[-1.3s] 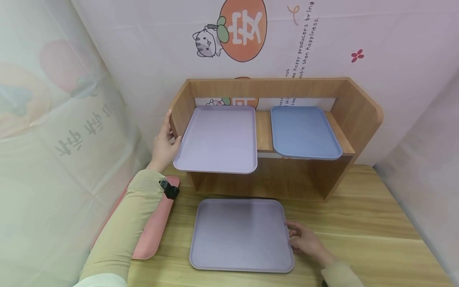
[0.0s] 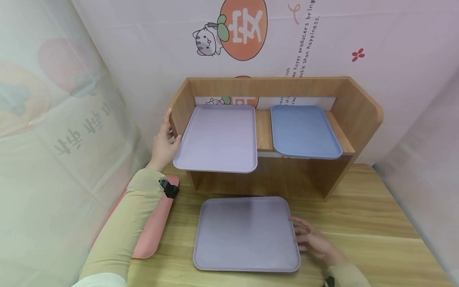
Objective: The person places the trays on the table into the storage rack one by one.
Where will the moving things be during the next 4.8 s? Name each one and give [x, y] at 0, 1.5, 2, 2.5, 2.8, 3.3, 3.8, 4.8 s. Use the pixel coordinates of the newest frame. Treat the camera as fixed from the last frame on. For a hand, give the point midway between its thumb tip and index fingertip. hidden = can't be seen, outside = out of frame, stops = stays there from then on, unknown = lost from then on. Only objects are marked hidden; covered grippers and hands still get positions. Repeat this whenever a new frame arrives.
purple tray: [247, 233] [263, 194] [256, 193] [248, 194] [245, 194] [244, 194] [244, 194] [230, 191]
right hand: [296, 229] [302, 214] [289, 217] [277, 220] [272, 224] [292, 212] [289, 205] [273, 211]

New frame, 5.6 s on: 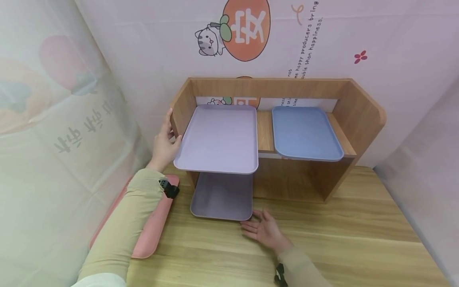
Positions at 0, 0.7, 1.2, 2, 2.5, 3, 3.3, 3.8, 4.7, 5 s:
pink tray: [153, 221] [153, 221] [153, 221] [153, 221] [153, 221] [153, 221] [153, 221] [153, 221] [143, 215] [143, 215]
left hand: [182, 122] [181, 123] [181, 123] [181, 123] [181, 123] [181, 123] [175, 125] [148, 164] [136, 222] [136, 224]
right hand: [263, 210] [284, 212] [331, 202] [394, 140] [373, 126] stops

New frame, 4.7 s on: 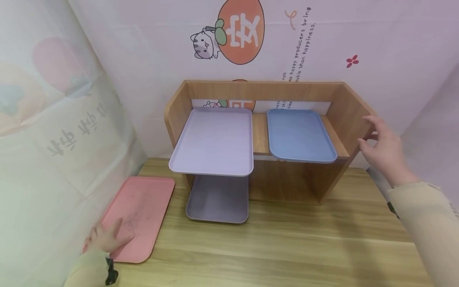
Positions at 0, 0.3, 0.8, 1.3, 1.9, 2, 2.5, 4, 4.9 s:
pink tray: [138, 218] [137, 218] [145, 216] [149, 216] [153, 218] [153, 218] [153, 218] [153, 219] [147, 220]
left hand: [131, 225] [131, 228] [139, 226] [146, 227] [147, 227] [143, 226] [139, 224] [129, 215] unknown

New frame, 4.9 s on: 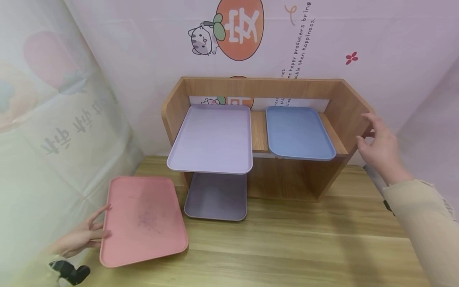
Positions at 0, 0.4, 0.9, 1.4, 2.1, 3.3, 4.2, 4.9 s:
pink tray: [145, 220] [143, 221] [150, 228] [187, 231] [258, 211] [293, 217] [289, 218] [289, 218]

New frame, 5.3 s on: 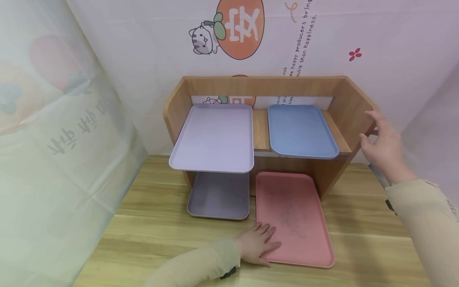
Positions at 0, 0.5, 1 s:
pink tray: [291, 217] [291, 205] [290, 193]
left hand: [281, 255] [285, 240] [285, 226]

